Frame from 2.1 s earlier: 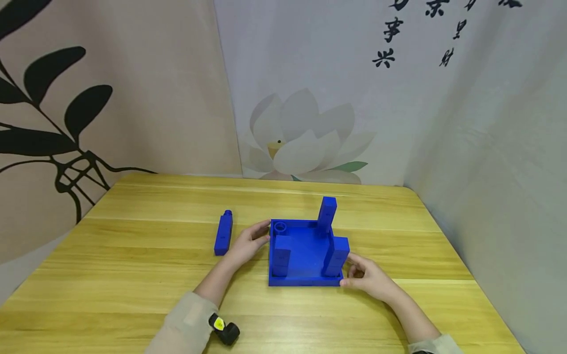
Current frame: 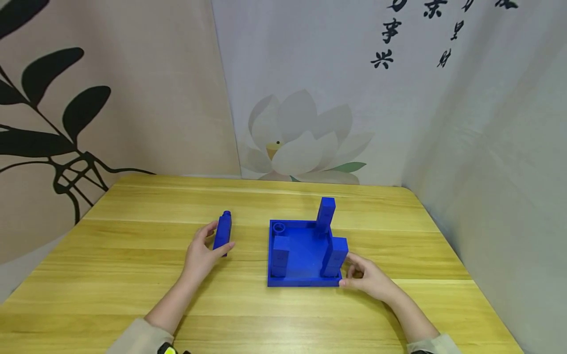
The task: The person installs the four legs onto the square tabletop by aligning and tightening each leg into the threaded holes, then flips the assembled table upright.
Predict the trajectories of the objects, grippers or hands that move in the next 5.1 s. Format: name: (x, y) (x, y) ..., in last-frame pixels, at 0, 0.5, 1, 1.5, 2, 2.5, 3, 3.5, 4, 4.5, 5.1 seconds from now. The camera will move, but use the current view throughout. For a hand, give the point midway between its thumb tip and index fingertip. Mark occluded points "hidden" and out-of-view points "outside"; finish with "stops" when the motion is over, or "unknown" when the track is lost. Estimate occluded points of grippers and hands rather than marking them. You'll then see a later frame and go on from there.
blue table leg: (223, 232) (224, 233) (223, 233) (222, 231) (223, 230) (220, 227) (223, 225) (230, 222) (238, 220) (248, 213) (264, 202)
left hand: (220, 232) (220, 235) (221, 235) (219, 235) (215, 235) (212, 230) (214, 225) (216, 223) (222, 220) (234, 209) (256, 190)

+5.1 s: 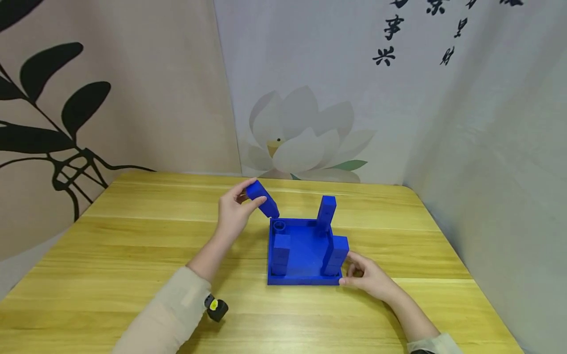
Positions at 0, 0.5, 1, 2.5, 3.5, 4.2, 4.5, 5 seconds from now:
blue table leg: (263, 201) (270, 200) (276, 205) (282, 210) stops
left hand: (256, 188) (267, 187) (273, 192) (281, 200) stops

